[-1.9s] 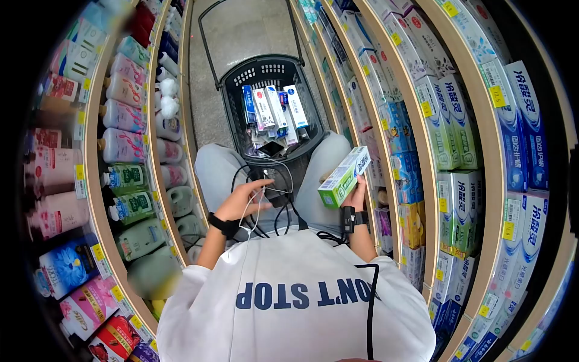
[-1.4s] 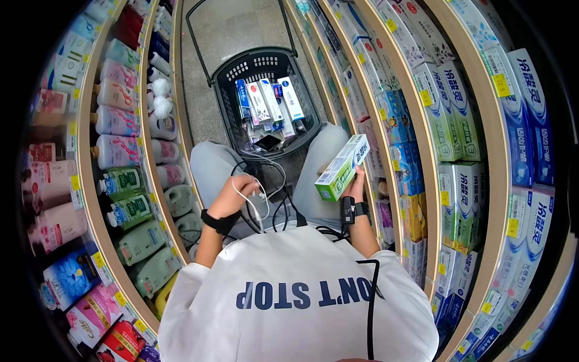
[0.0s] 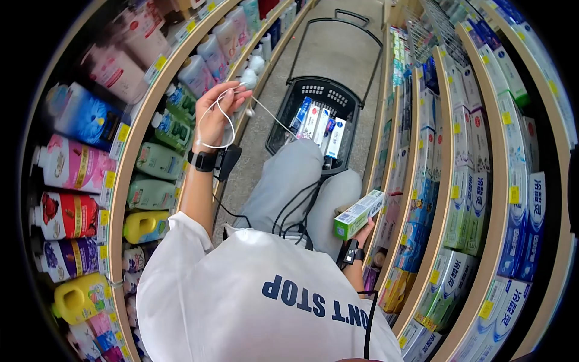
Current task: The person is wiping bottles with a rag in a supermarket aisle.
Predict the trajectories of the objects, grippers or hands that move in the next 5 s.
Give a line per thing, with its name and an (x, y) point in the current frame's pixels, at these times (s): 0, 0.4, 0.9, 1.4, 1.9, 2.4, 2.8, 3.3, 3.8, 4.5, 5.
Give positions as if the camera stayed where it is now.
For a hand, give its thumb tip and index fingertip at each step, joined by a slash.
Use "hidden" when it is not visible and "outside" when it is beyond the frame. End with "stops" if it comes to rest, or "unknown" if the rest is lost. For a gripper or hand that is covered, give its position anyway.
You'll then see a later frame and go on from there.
green and white toothpaste box: (359, 214) (370, 225) (374, 219) hidden hidden hidden (372, 235) (337, 244) (333, 259) (304, 300) (296, 300)
white earphone cable: (222, 113) (247, 64) (209, 81) (234, 132) (248, 186) (251, 170) (260, 172) (248, 167) (254, 160) (261, 150) (254, 164)
left hand: (231, 90)/(239, 84) (259, 31)/(261, 22) (213, 52)/(213, 43) (232, 114)/(231, 99) (221, 198)/(221, 199) (270, 200)/(266, 202) (278, 197)/(272, 200) (256, 189)/(251, 191) (255, 179)/(253, 182) (243, 167)/(245, 164) (295, 186)/(290, 193)
right hand: (369, 218)/(362, 206) (380, 230)/(372, 217) (383, 222)/(374, 211) unknown

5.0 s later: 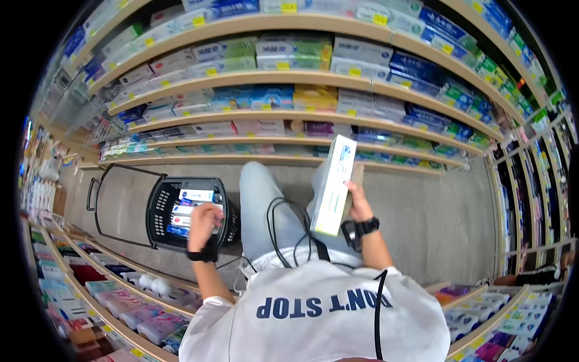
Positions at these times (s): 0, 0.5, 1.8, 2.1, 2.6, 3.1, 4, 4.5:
green and white toothpaste box: (333, 186) (275, 199) (275, 190) (276, 189) (295, 190) (284, 183) (275, 174) (298, 180)
beige rag: (356, 176) (302, 196) (281, 185) (290, 182) (308, 171) (297, 186) (302, 183) (319, 171)
left hand: (214, 210)/(222, 214) (267, 191)/(280, 190) (265, 182)/(277, 178) (274, 183)/(278, 181) (293, 184)/(298, 186) (283, 187)/(284, 178) (271, 180)/(275, 174) (289, 183)/(296, 182)
right hand: (345, 185)/(338, 178) (300, 193)/(300, 186) (290, 195)/(285, 180) (292, 193)/(291, 187) (306, 178)/(305, 171) (300, 186)/(296, 179) (301, 187)/(297, 178) (309, 174)/(306, 168)

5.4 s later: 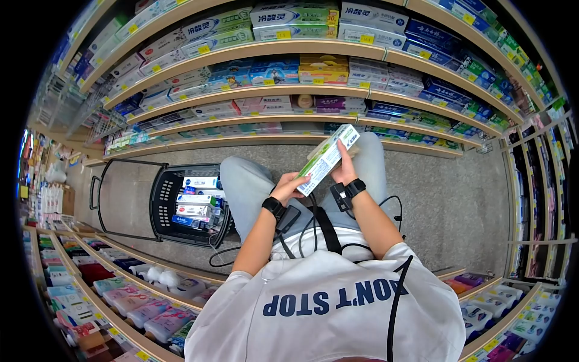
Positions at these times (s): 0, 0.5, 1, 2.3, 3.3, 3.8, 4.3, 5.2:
left hand: (308, 175)/(309, 179) (303, 169)/(308, 176) (303, 171)/(301, 164) (303, 177)/(302, 163) (298, 167)/(313, 175) (294, 165)/(312, 172) (294, 165)/(312, 173) (368, 345)/(374, 325)
right hand: (339, 141)/(329, 141) (328, 146)/(321, 144) (329, 146)/(323, 143) (333, 145)/(326, 143) (332, 145)/(324, 144) (334, 145)/(323, 145) (333, 145)/(323, 145) (338, 144)/(329, 145)

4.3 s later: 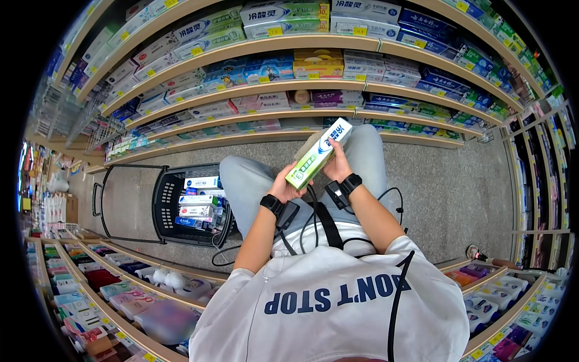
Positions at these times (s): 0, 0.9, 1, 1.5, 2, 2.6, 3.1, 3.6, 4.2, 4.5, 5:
left hand: (292, 161)/(310, 168) (360, 346)/(368, 325) (362, 347)/(367, 326) (335, 352)/(342, 332) (324, 351)/(337, 336) (350, 344)/(362, 336) (353, 342)/(359, 327) outside outside outside outside

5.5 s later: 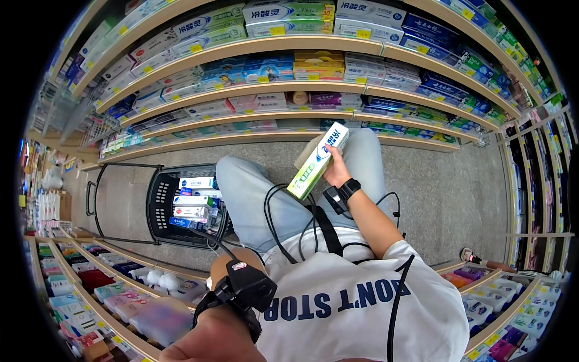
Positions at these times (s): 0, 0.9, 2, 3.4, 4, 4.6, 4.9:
left hand: outside (316, 187)/(304, 171) (291, 178)/(291, 176) (310, 187)/(310, 181) (305, 181)/(309, 179) (305, 179)/(309, 181) (299, 174)/(304, 175)

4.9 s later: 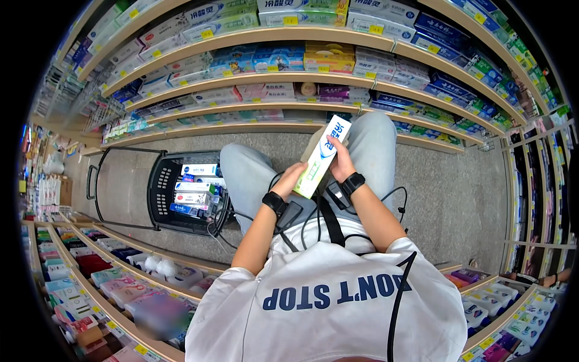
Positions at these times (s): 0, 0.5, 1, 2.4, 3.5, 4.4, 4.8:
left hand: (305, 164)/(310, 165) outside unknown

